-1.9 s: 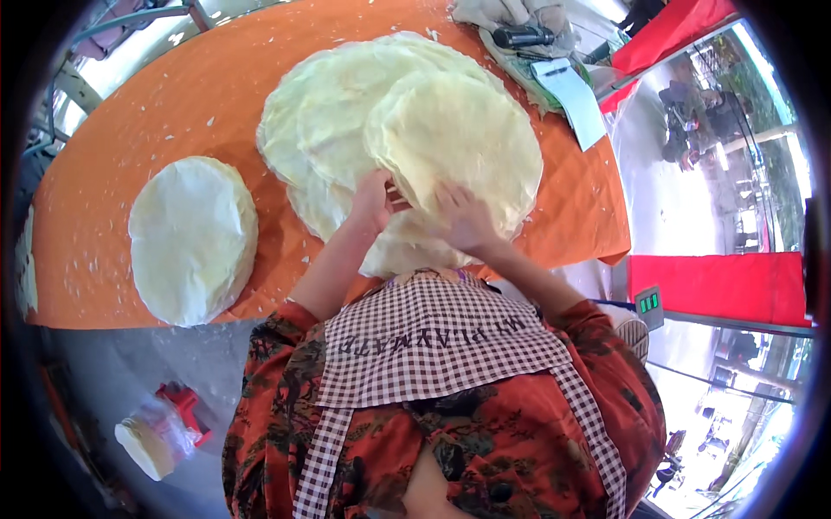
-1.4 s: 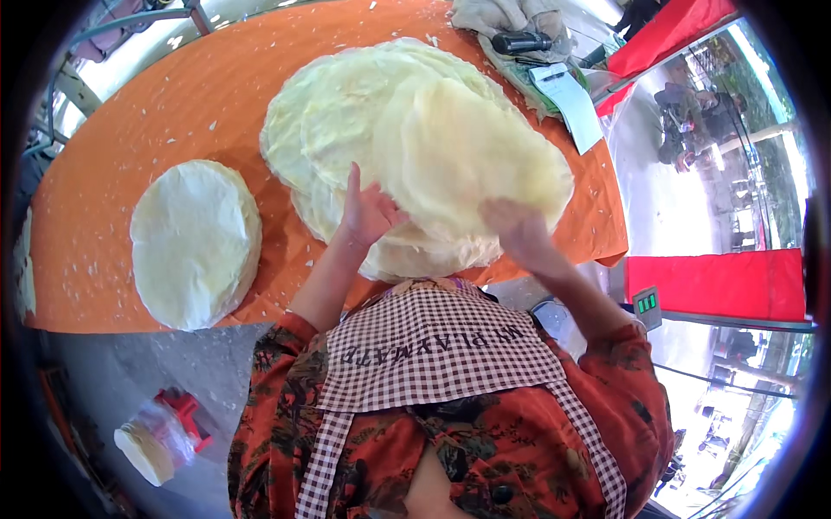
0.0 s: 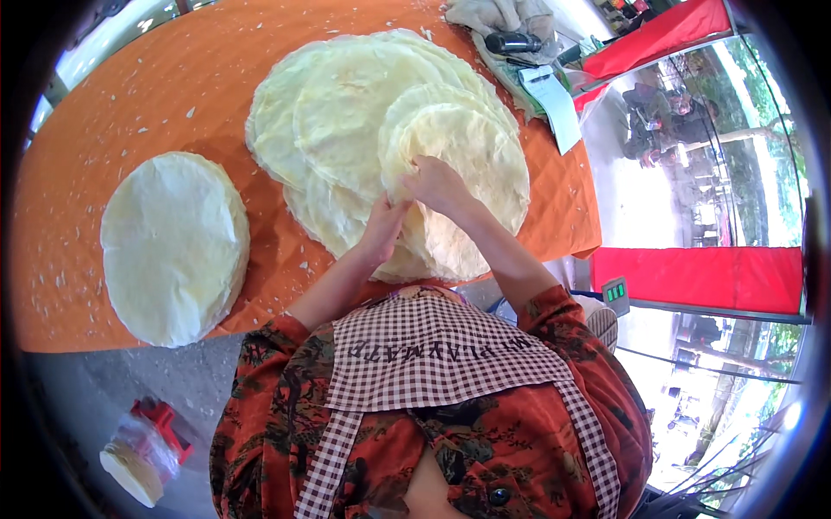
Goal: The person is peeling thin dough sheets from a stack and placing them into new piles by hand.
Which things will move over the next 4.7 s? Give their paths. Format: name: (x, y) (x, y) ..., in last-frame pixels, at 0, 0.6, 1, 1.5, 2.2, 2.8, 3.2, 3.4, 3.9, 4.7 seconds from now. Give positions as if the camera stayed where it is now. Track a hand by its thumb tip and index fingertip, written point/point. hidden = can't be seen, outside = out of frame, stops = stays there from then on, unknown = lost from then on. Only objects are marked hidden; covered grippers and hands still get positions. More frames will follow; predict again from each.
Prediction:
round thin pale dough sheets: (462, 184) (465, 192) (538, 161) (415, 161) (415, 163) (172, 199) (167, 249) stops
left hand: (411, 200)/(415, 193) (430, 211)/(429, 195) (429, 212)/(424, 201) (366, 191)/(365, 184) (380, 199)/(371, 185) (109, 286)/(99, 261) (157, 320)/(141, 312) (161, 319)/(145, 313) (129, 308)/(131, 300) (114, 253)/(106, 239)
right hand: (405, 177)/(418, 170) (417, 165)/(434, 157) (561, 114)/(549, 97) (491, 167)/(481, 164) (485, 156)/(475, 150) (257, 130)/(260, 89) (217, 210)/(212, 182) (214, 203)/(206, 173) (236, 193)/(234, 162) (200, 296)/(177, 276)

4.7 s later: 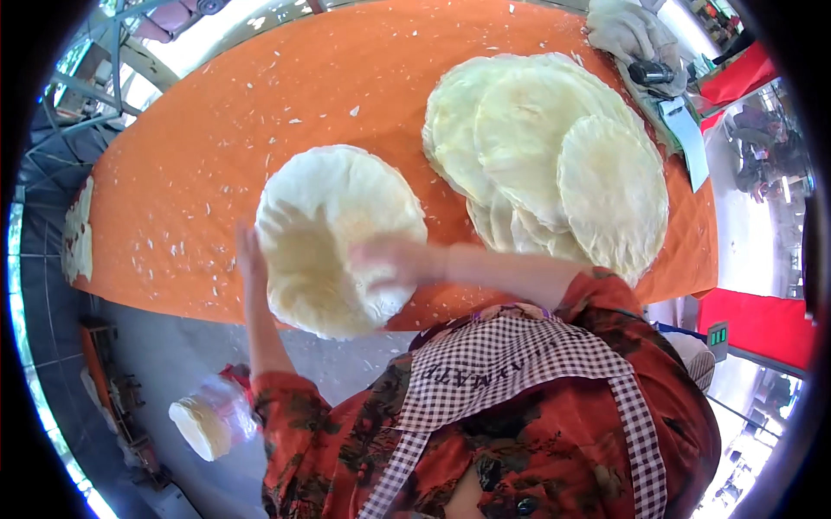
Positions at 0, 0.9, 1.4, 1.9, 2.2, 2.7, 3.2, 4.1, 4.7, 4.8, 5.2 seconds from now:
round thin pale dough sheets: (613, 195) (613, 195) (621, 200) (630, 173) (634, 185) (612, 203) (619, 200) (597, 203) stops
left hand: (262, 231)/(251, 216) (308, 285)/(279, 275) (320, 284)/(308, 270) (552, 238)/(550, 227) (561, 222)/(575, 218) (565, 246)/(557, 211) (568, 242)/(558, 214) (545, 237)/(533, 221) (569, 261)/(555, 231) (569, 257)/(553, 231) (562, 250)/(543, 231)
right hand: (374, 291)/(349, 267) (348, 200)/(337, 167) (573, 236)/(589, 207) (612, 207)/(610, 197) (601, 224)/(597, 205) (577, 255)/(579, 229) (572, 246)/(573, 228) (684, 137)/(677, 125) (604, 260)/(600, 247) (600, 265)/(600, 246) (616, 191)/(615, 187)

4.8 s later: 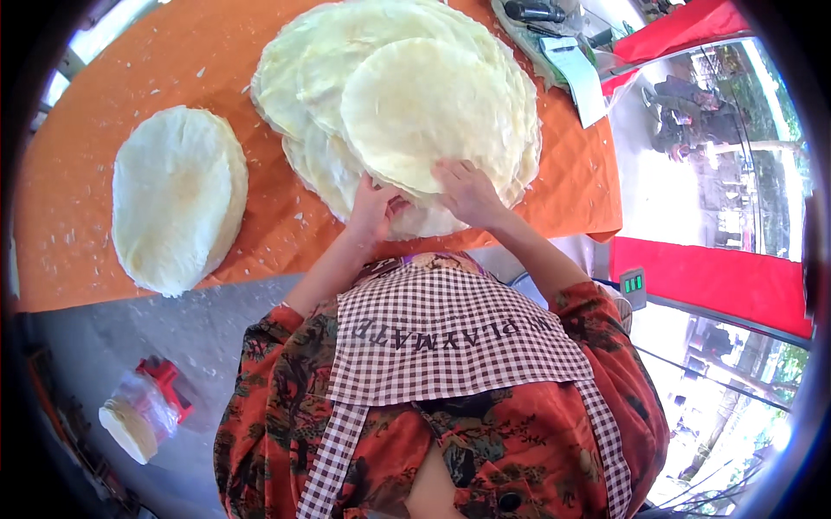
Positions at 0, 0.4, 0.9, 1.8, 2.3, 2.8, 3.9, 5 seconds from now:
round thin pale dough sheets: (426, 117) (434, 121) (455, 98) (437, 120) (436, 119) (433, 118) (472, 72) (436, 72)
left hand: (401, 185)/(386, 161) (395, 180)/(376, 163) (382, 183)/(382, 162) (406, 188)/(396, 161) (409, 186)/(395, 162) (413, 184)/(399, 165) (411, 176)/(409, 168) (354, 149)/(356, 124)
right hand: (443, 193)/(440, 171) (462, 113)/(463, 110) (469, 135)/(456, 131) (440, 195)/(438, 169) (448, 197)/(440, 168) (443, 201)/(439, 172) (517, 102)/(499, 92) (550, 26)/(532, 14)

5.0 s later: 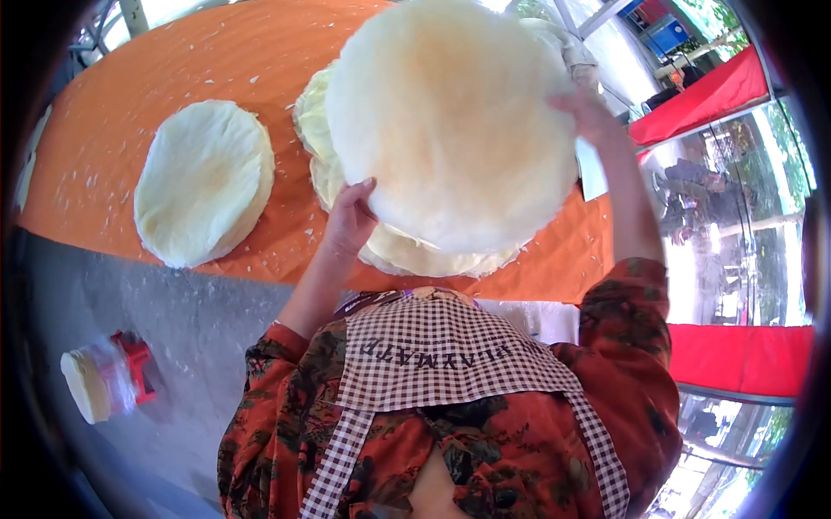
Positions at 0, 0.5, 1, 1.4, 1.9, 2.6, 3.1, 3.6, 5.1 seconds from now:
round thin pale dough sheets: (449, 126) (413, 177) (420, 166) (185, 130) (196, 184) stops
left hand: (369, 181)/(374, 162) (353, 206)/(348, 192) (341, 178)/(336, 165) (121, 196)/(119, 185) (173, 252)/(159, 245) (350, 203)/(351, 195) (352, 185)/(360, 186) (369, 164)/(379, 167) (375, 172)/(374, 179)
right hand: (550, 94)/(538, 83) (481, 177)/(483, 173) (491, 160)/(498, 132) (251, 70)/(256, 43) (242, 140)/(252, 117) (402, 200)/(401, 169) (441, 138)/(432, 135) (419, 188)/(411, 169) (421, 125)/(418, 128)

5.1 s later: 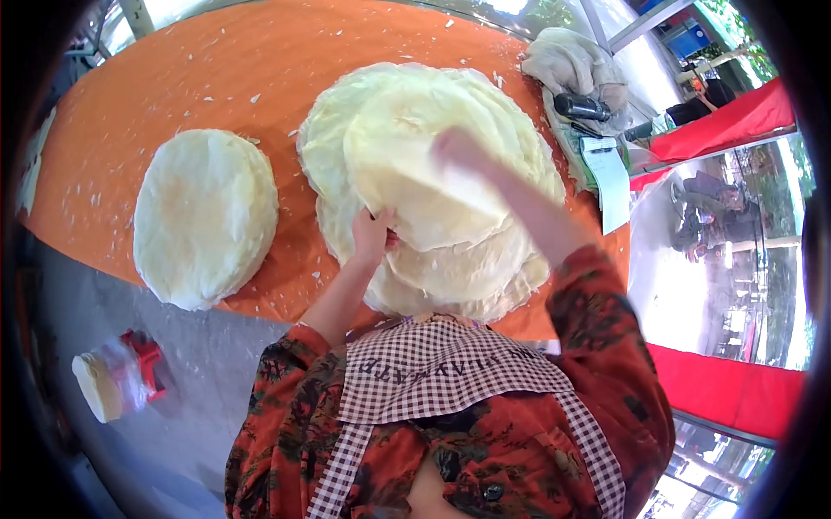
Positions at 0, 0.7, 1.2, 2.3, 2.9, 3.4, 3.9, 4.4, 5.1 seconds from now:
round thin pale dough sheets: (431, 162) (446, 139) (428, 157) (441, 150) (432, 155) (436, 143) (437, 128) (442, 155) (439, 156)
left hand: (390, 208)/(388, 214) (385, 222)/(381, 227) (386, 211)/(384, 218) (388, 218)/(384, 210) (403, 228)/(398, 211) (388, 210)/(384, 202) (399, 203)/(402, 190) (389, 224)/(388, 215) (393, 198)/(402, 194)
right hand: (440, 157)/(438, 160) (456, 183)/(456, 184) (446, 219)/(439, 213) (464, 203)/(454, 202) outside (472, 174)/(465, 168) (478, 160)/(478, 163) (471, 211)/(460, 204) (430, 226)/(442, 196)

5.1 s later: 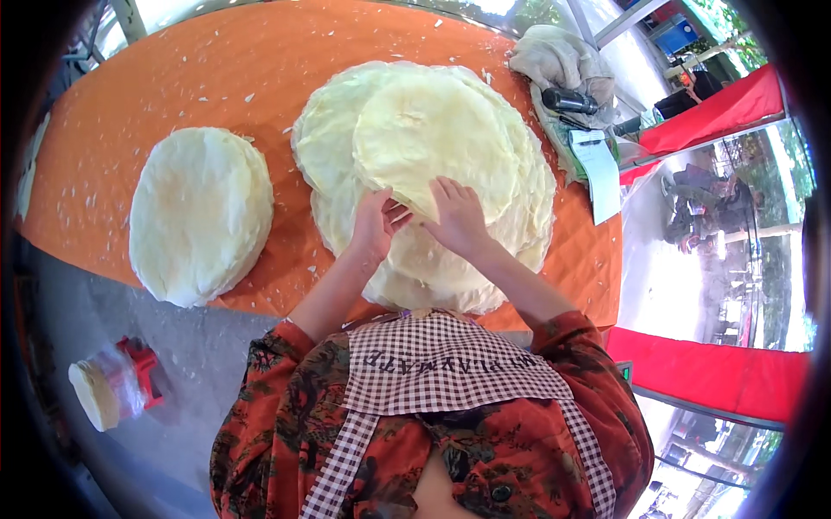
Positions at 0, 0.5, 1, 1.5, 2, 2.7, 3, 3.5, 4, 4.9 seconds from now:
round thin pale dough sheets: (432, 148) (458, 114) (491, 108) (452, 159) (470, 131) (426, 174) (421, 182) (418, 183) (437, 172) (422, 215)
left hand: (387, 189)/(397, 187) (374, 194)/(375, 189) (352, 193)/(361, 183) (382, 200)/(363, 183) (374, 218)/(372, 209) (384, 257)/(384, 250) (389, 256)/(391, 251) (392, 244)/(400, 238) (349, 198)/(358, 177) (341, 232)/(348, 226)
right hand: (425, 216)/(436, 186) (548, 61)/(532, 48) (550, 69)/(532, 51) (500, 137)/(495, 127) (569, 49)/(563, 42) (459, 184)/(454, 186) (443, 230)/(440, 230) (416, 260)/(427, 251) (554, 112)/(549, 112) (501, 268)/(472, 258)

